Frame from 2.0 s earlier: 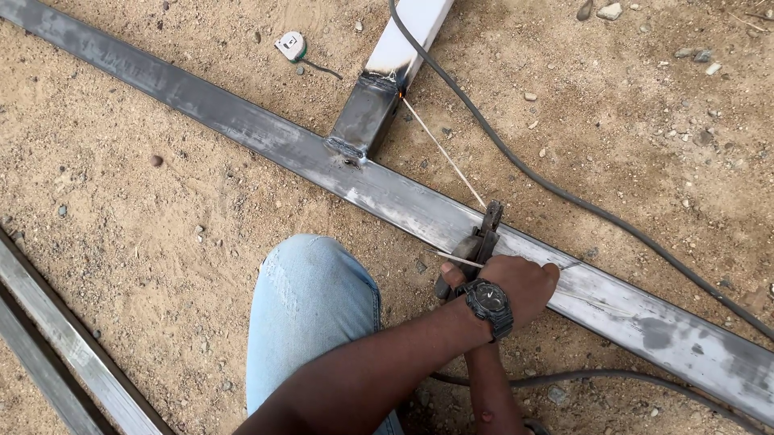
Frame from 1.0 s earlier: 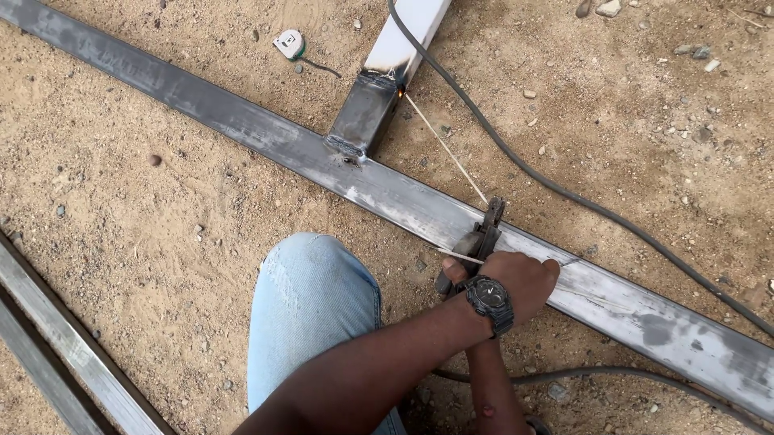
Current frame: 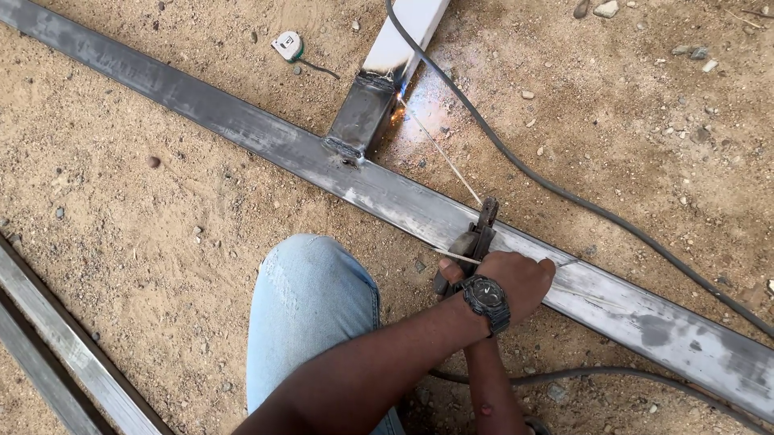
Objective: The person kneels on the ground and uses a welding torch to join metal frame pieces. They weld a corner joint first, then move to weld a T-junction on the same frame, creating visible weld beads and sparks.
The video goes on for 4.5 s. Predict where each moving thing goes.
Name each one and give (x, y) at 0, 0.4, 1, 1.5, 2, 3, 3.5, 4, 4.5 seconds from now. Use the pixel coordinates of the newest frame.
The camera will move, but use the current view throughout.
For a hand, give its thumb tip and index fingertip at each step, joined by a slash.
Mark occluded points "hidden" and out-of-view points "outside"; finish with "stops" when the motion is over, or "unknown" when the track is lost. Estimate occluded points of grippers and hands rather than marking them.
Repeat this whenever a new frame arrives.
right hand: (447, 258)/(455, 263) (475, 257)/(480, 262) (448, 263)/(456, 271) (448, 262)/(454, 272) (450, 260)/(456, 271) (456, 260)/(461, 267) (454, 260)/(460, 269) (454, 259)/(460, 267) (455, 257)/(467, 261)

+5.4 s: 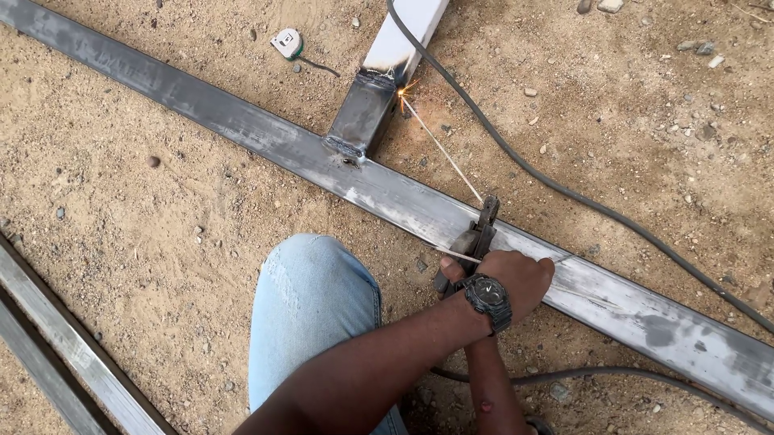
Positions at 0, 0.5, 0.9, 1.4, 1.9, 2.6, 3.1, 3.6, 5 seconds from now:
right hand: (450, 256)/(458, 266) (451, 261)/(458, 271) (449, 262)/(457, 269) (448, 263)/(454, 274) (447, 266)/(454, 270) (446, 262)/(454, 274) (446, 263)/(455, 268) (442, 260)/(448, 275) (439, 263)/(443, 278)

